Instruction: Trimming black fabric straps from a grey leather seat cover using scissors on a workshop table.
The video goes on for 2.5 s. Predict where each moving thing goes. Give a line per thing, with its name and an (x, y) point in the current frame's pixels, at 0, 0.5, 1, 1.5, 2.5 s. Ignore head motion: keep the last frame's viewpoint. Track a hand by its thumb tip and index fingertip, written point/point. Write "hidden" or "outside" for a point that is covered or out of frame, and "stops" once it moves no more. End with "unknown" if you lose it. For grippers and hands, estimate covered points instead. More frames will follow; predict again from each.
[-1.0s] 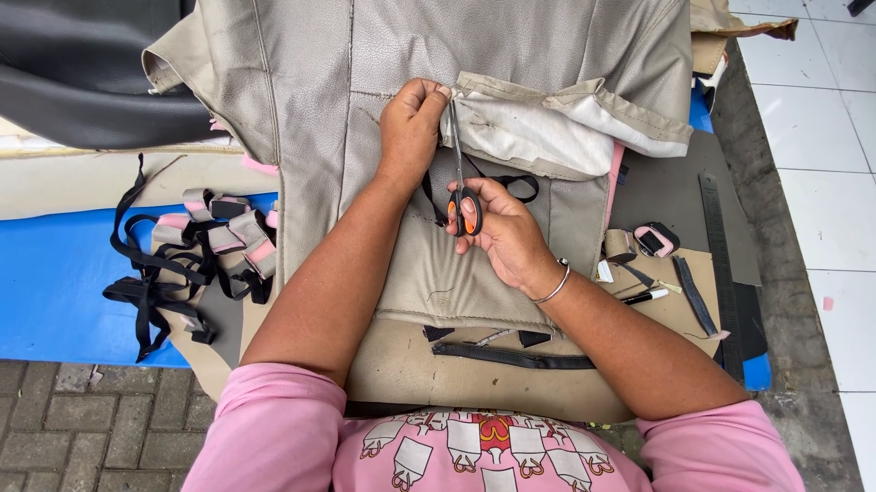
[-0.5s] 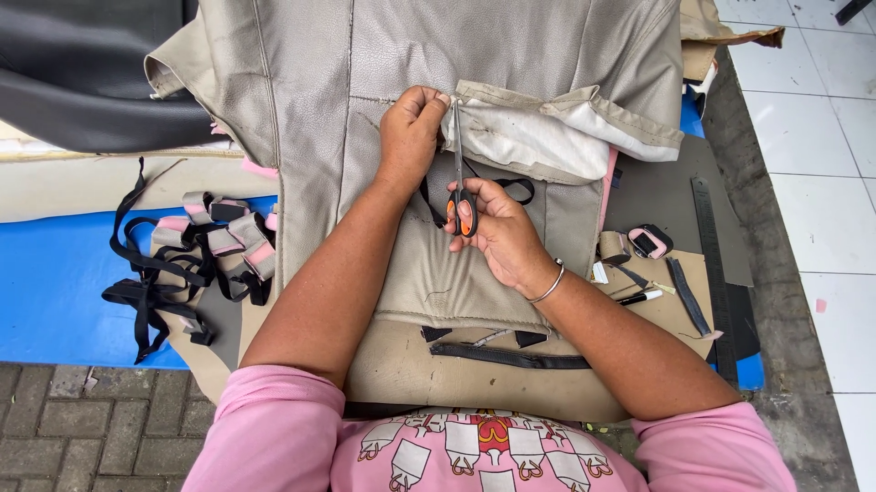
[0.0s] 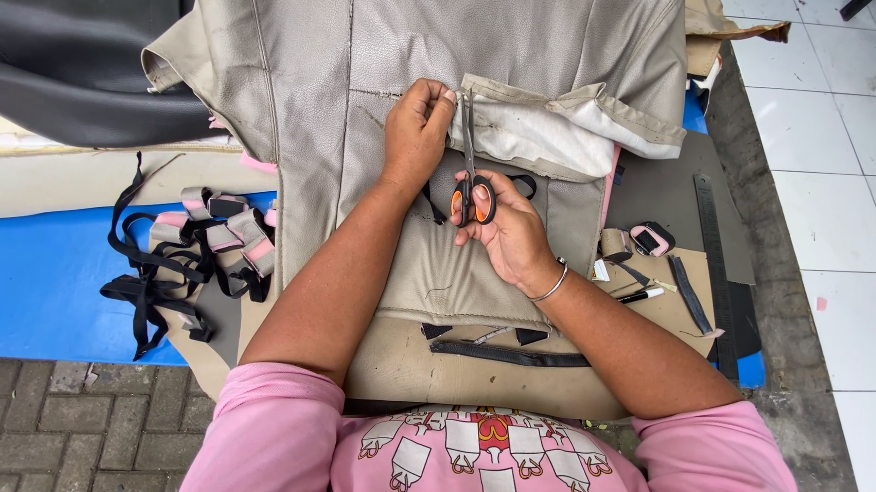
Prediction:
black and orange handled scissors: (471, 169) (473, 170) (477, 168) (485, 158) (471, 176)
right hand: (477, 189)/(461, 177) (477, 188)/(463, 176) (481, 183)/(468, 174) (494, 175)/(473, 166) (473, 197)/(463, 183)

